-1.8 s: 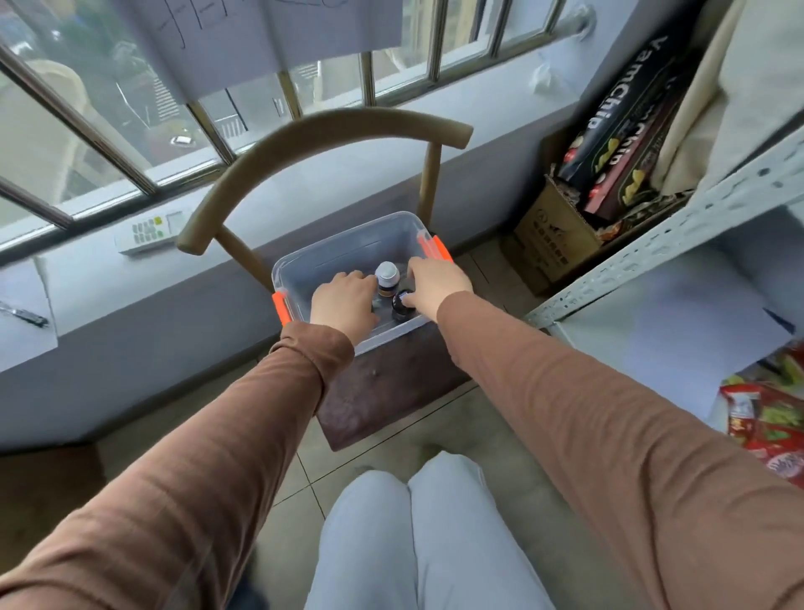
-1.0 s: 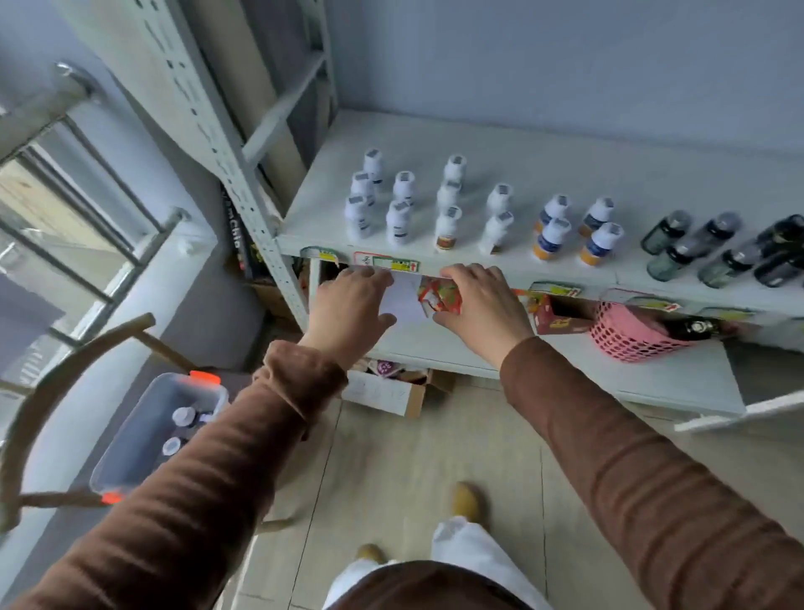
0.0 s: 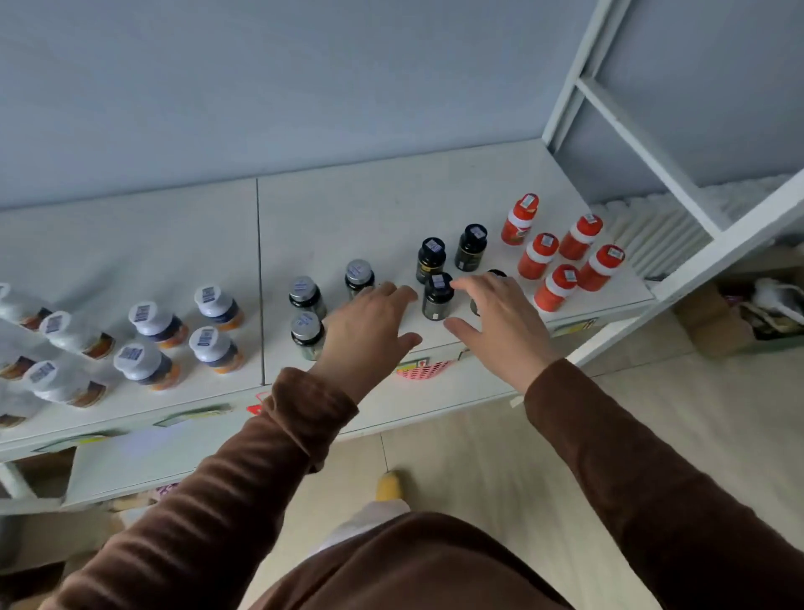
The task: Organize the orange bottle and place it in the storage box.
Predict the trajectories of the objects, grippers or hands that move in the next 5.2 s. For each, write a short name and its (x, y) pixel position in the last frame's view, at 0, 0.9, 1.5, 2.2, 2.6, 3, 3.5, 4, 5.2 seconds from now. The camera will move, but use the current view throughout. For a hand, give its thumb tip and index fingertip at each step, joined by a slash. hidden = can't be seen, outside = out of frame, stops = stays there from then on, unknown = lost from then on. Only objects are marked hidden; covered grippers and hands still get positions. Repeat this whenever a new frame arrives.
orange bottle with white bands: (557, 288) (563, 282) (586, 227) (571, 266) stops
orange bottle with white bands: (538, 255) (538, 255) (538, 255) (538, 255) (538, 255) (536, 253) (554, 194) (559, 173) (562, 238)
left hand: (420, 330)/(415, 292) (570, 307)/(542, 278) (564, 229)/(605, 233) (562, 296)/(542, 264) (548, 281)/(534, 248) (538, 256)/(522, 227) (568, 214)/(541, 204) (543, 184)/(568, 192) (522, 217)/(509, 190)
right hand: (448, 318)/(455, 284) (566, 284)/(550, 262) (584, 170)/(587, 193) (572, 266)/(557, 248) (572, 272)/(550, 252) (541, 249)/(530, 233) (577, 163)/(560, 157) (569, 125)/(555, 146) (539, 201)/(531, 174)

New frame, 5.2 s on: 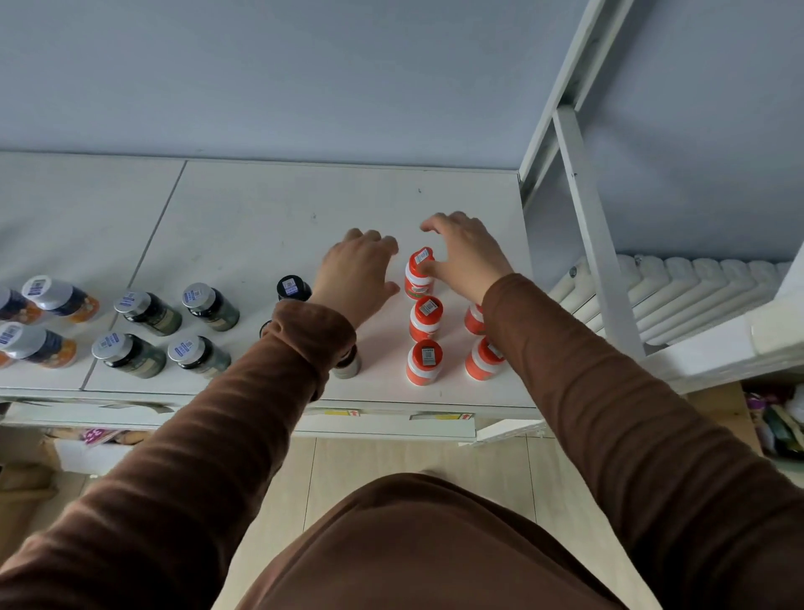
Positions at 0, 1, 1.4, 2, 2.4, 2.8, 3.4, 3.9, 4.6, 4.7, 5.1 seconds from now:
orange bottle with raised flip lid: (420, 273) (410, 193) (398, 200) (112, 347) outside outside outside outside outside outside outside
left hand: (398, 278)/(393, 241) (382, 200)/(414, 219) (421, 234)/(388, 201) (169, 388)/(119, 344) outside outside outside outside outside outside outside
right hand: (423, 263)/(426, 227) (404, 132)/(434, 159) (394, 173)/(401, 157) (79, 357)/(100, 318) outside outside outside outside outside outside outside

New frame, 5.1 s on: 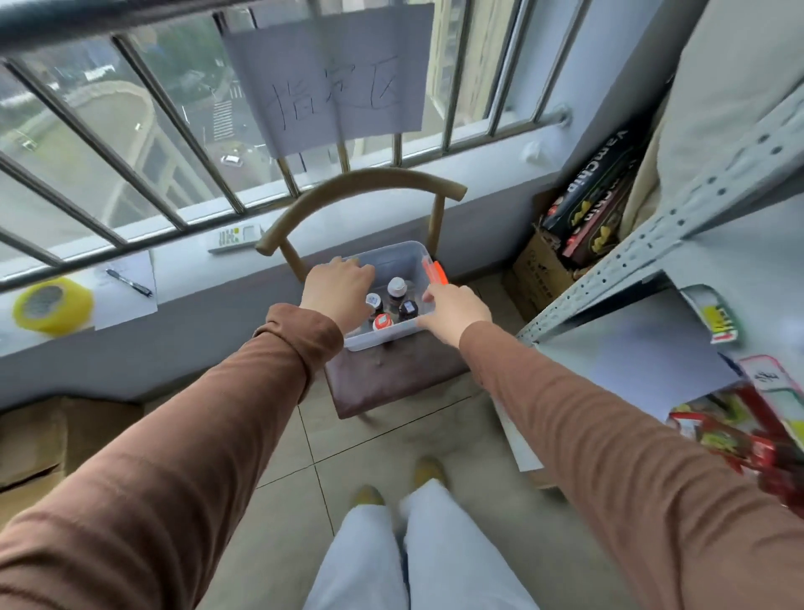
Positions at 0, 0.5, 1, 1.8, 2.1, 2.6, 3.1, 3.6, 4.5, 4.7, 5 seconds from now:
left hand: (364, 298)/(364, 284) (669, 507)/(686, 437) unknown
right hand: (418, 316)/(426, 300) (749, 570)/(791, 515) unknown

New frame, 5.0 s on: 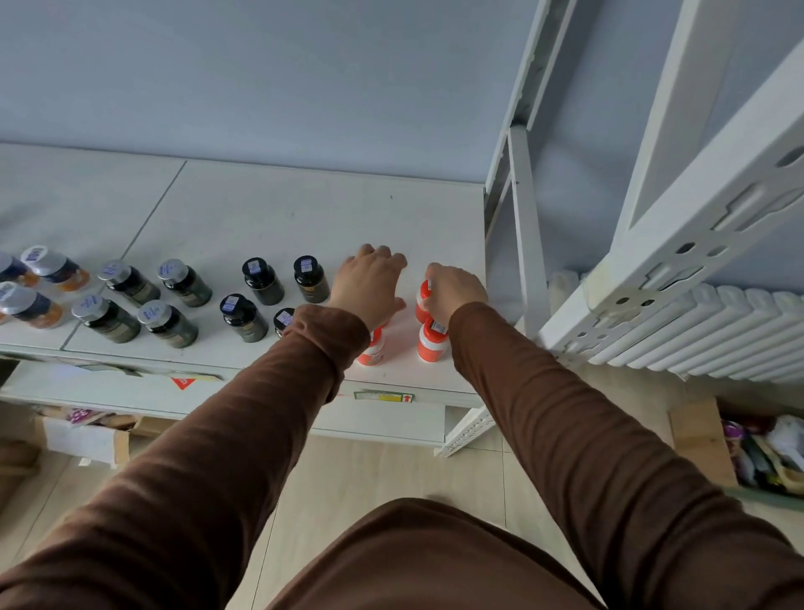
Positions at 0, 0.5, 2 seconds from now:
orange bottle with white bands: (426, 301) (394, 227) (432, 291)
left hand: (403, 297)/(401, 258) (392, 230)/(391, 221) (387, 286)/(388, 256)
right hand: (428, 296)/(433, 280) (397, 175)/(410, 194) (431, 289)/(436, 270)

